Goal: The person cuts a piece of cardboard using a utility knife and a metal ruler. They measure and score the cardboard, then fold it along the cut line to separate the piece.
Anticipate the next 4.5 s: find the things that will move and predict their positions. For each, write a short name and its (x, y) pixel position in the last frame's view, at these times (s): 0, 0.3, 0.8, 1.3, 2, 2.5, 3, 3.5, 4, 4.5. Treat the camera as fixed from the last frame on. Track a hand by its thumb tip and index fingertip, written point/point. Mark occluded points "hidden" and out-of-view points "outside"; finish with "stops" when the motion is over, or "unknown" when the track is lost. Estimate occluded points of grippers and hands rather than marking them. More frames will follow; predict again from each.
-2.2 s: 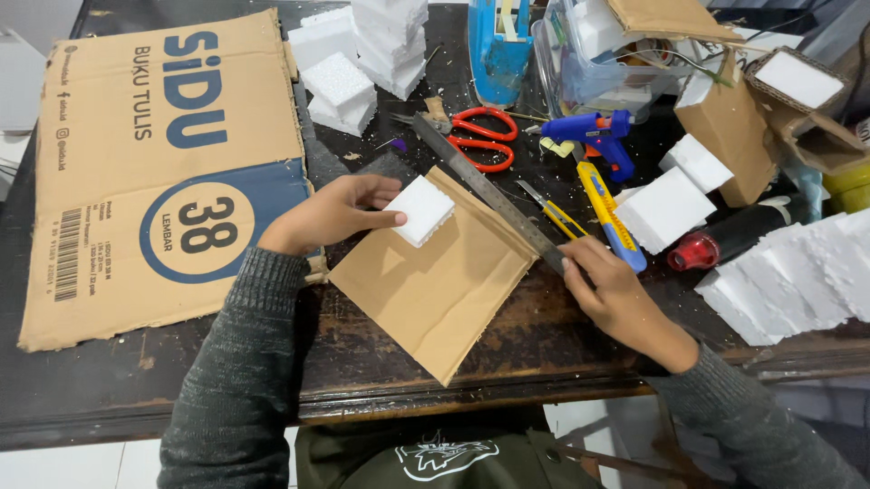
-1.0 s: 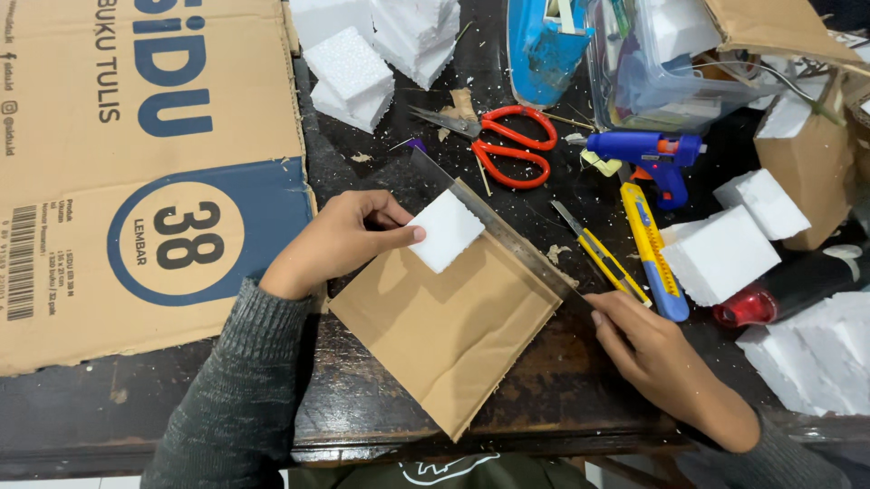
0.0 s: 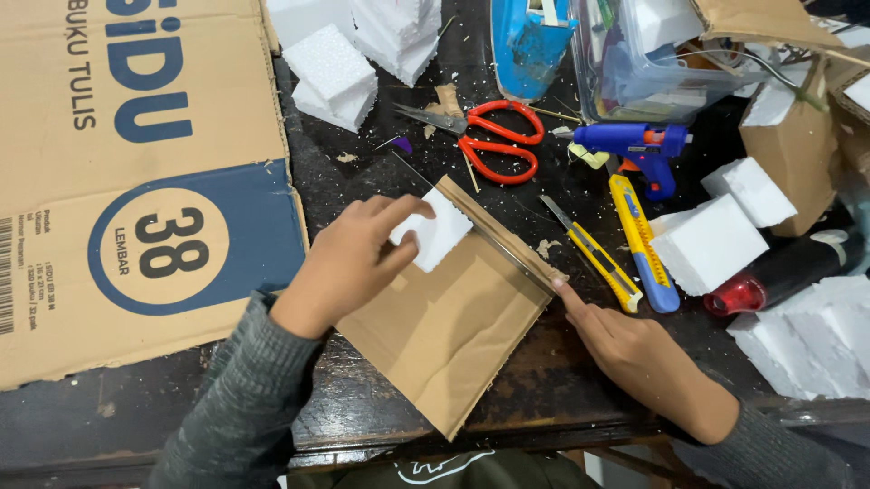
white square foam block: (435, 230) (439, 228) (437, 227) (431, 228) (430, 227) (430, 228) (433, 229) (434, 229) (308, 184) (307, 193)
metal ruler: (527, 266) (527, 266) (529, 269) (528, 266) (529, 265) (527, 264) (528, 266) (526, 268) (515, 270) (512, 285)
left hand: (411, 239)/(431, 220) (441, 264)/(426, 224) (447, 257)/(430, 221) (417, 234)/(424, 218) (418, 237)/(420, 221) (415, 238)/(423, 222) (432, 258)/(423, 224) (438, 269)/(426, 223) (369, 209)/(358, 168) (488, 300)/(452, 234)
right hand: (575, 322)/(557, 284) (581, 322)/(558, 285) (576, 321)/(556, 285) (576, 319)/(556, 286) (581, 317)/(558, 282) (581, 317)/(558, 281) (580, 318)/(557, 283) (582, 321)/(556, 285) (591, 333)/(544, 295) (581, 342)/(525, 304)

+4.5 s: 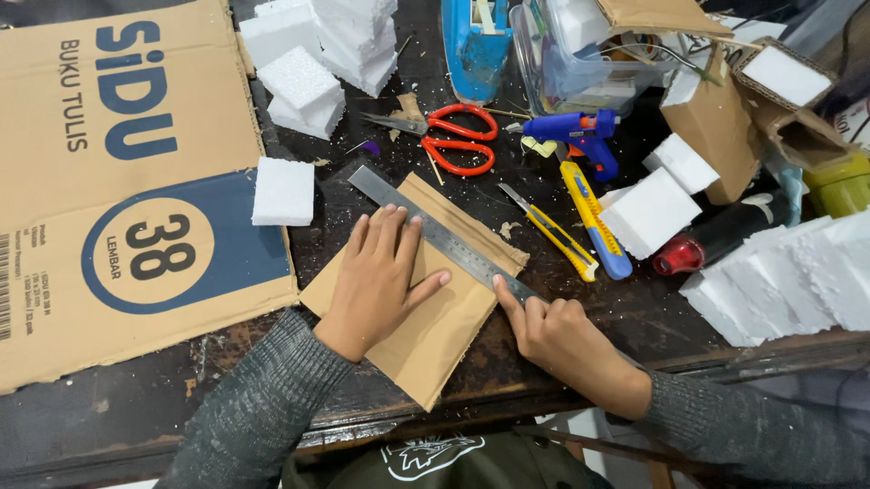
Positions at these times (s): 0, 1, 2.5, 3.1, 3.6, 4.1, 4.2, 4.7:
metal ruler: (477, 265) (486, 272) (480, 267) (484, 269) (495, 273) (490, 271) (480, 263) (505, 250)
slim yellow utility knife: (555, 235) (555, 235) (446, 217) (468, 235) (562, 306) (548, 237) (532, 240) (532, 272)
left hand: (455, 277)/(418, 222) (480, 258)/(412, 235) (470, 262)/(410, 227) (461, 260)/(408, 219) (460, 258)/(405, 213) (461, 258)/(405, 218) (461, 255)/(407, 226) (442, 258)/(387, 207)
right hand: (546, 313)/(492, 282) (540, 362)/(532, 310) (449, 225)/(442, 213) (484, 250)/(468, 232) (586, 316)/(560, 296) (562, 254)/(548, 227) (530, 255)/(535, 218) (557, 272)/(545, 263)

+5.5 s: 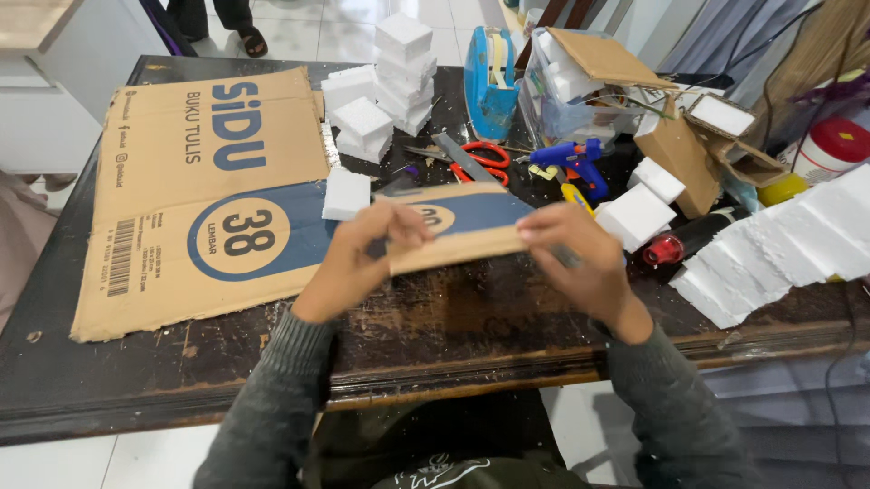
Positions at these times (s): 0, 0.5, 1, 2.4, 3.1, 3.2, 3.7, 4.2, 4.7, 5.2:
small cardboard piece with blue print: (457, 227) (448, 258) (409, 264) (463, 210) (470, 208) (470, 210) (472, 223) stops
left hand: (424, 253)/(420, 245) (415, 339)/(412, 311) (410, 321)/(395, 312) (427, 225)/(445, 211) (441, 246)/(464, 207) (440, 275)/(458, 211) (467, 308)/(463, 214) (472, 311)/(460, 217) (485, 317)/(469, 220) (494, 316)/(468, 210)
right hand: (520, 242)/(513, 240) (498, 305)/(489, 305) (444, 344)/(432, 332) (497, 215)/(508, 211) (526, 202)/(516, 208) (512, 207)/(514, 210) (498, 237)/(516, 218) (490, 240)/(515, 223) (494, 237)/(514, 226) (500, 233)/(510, 212)

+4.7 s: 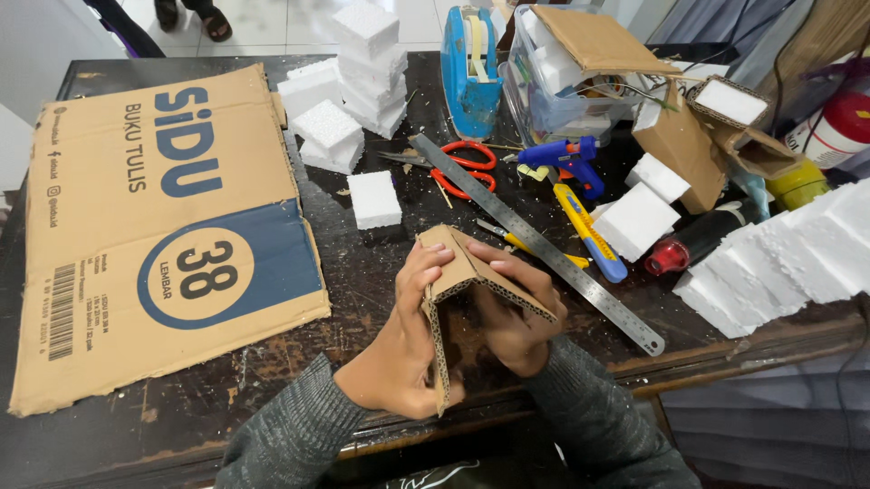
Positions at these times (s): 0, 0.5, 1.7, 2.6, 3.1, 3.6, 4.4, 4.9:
small cardboard piece with blue print: (455, 268) (450, 265) (410, 297) (419, 310) (399, 257) (436, 249) (446, 292) (447, 287)
left hand: (467, 378)/(441, 269) (477, 382)/(438, 261) (433, 425)/(437, 258) (462, 433)/(446, 264) (416, 379)/(364, 236) (394, 322)/(381, 261) (391, 369)/(392, 362) (393, 346)/(391, 338)
right hand: (474, 280)/(496, 265) (480, 277)/(490, 253) (434, 344)/(460, 329) (435, 346)/(447, 301) (401, 374)/(414, 330) (407, 325)/(398, 312) (440, 365)/(448, 361) (445, 357)/(448, 342)

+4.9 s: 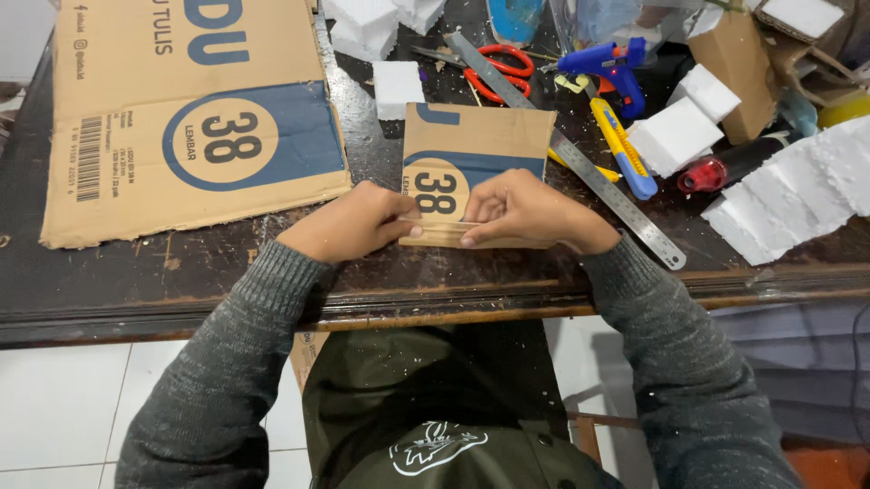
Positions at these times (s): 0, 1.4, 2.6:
small cardboard piece with blue print: (476, 174) (528, 137) (496, 150)
left hand: (415, 227)/(413, 223) (449, 185)/(434, 84) (448, 91)/(438, 46)
right hand: (466, 245)/(470, 233) (587, 140)/(592, 138) (459, 102)/(478, 60)

